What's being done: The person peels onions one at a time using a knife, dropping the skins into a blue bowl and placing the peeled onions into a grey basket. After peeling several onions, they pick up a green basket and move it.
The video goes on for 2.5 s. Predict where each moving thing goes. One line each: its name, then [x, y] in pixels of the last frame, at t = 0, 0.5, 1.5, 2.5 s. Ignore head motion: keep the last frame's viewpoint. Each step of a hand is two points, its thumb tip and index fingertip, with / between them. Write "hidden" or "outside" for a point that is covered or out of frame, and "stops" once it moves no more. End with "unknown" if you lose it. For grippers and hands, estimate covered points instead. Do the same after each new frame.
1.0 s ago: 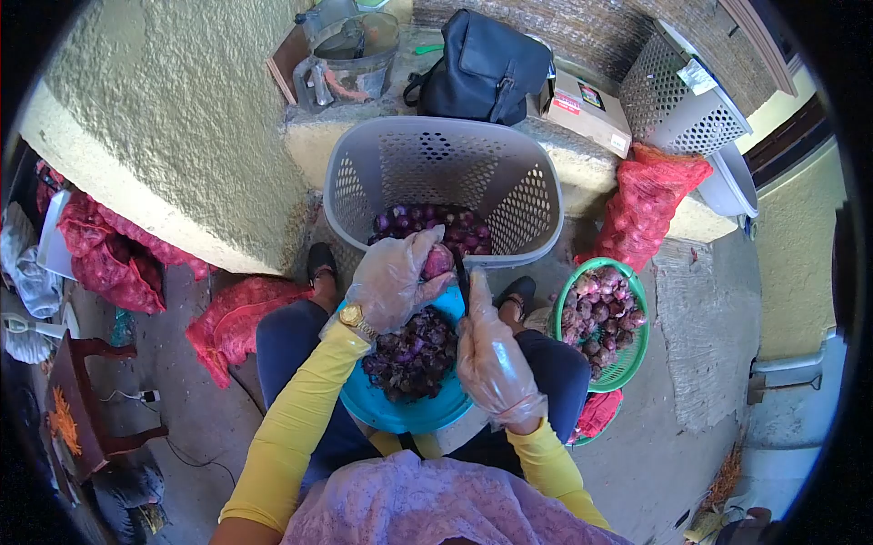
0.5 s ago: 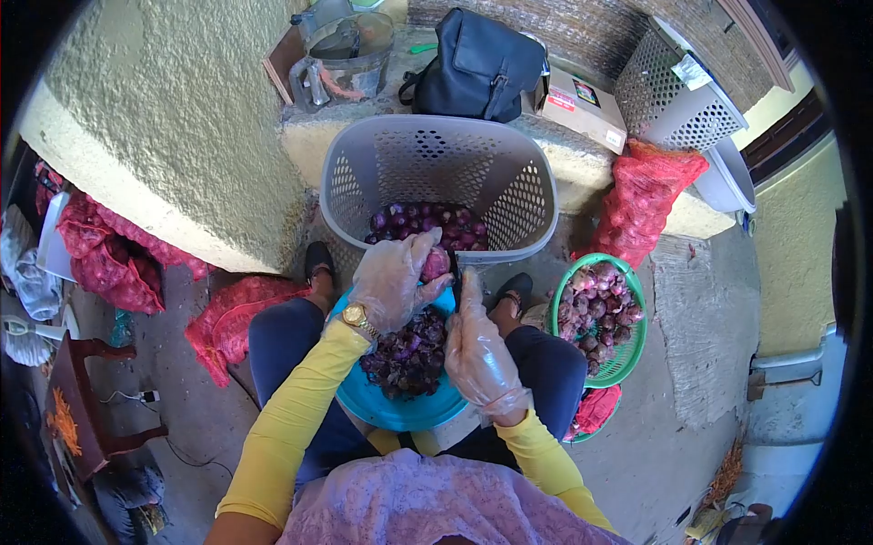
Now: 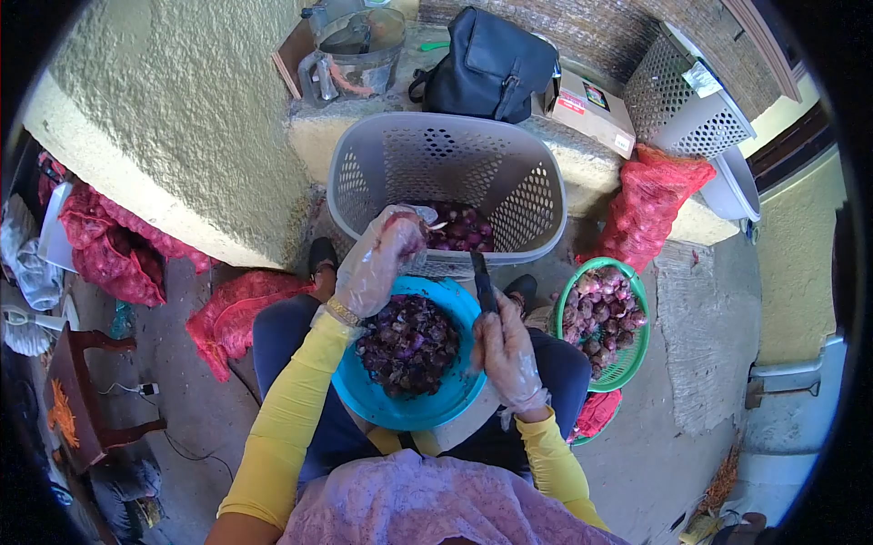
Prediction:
red onion: [402, 234] [415, 236] [439, 241] [427, 234]
kitchen knife: [483, 283] [475, 210] [468, 258] [456, 285]
left hand: [411, 228]/[423, 219] [395, 203]/[441, 222] [454, 251]/[435, 220] [437, 239]/[431, 207]
right hand: [482, 321]/[481, 296] [474, 241]/[469, 223] [468, 286]/[470, 266] [458, 312]/[460, 290]

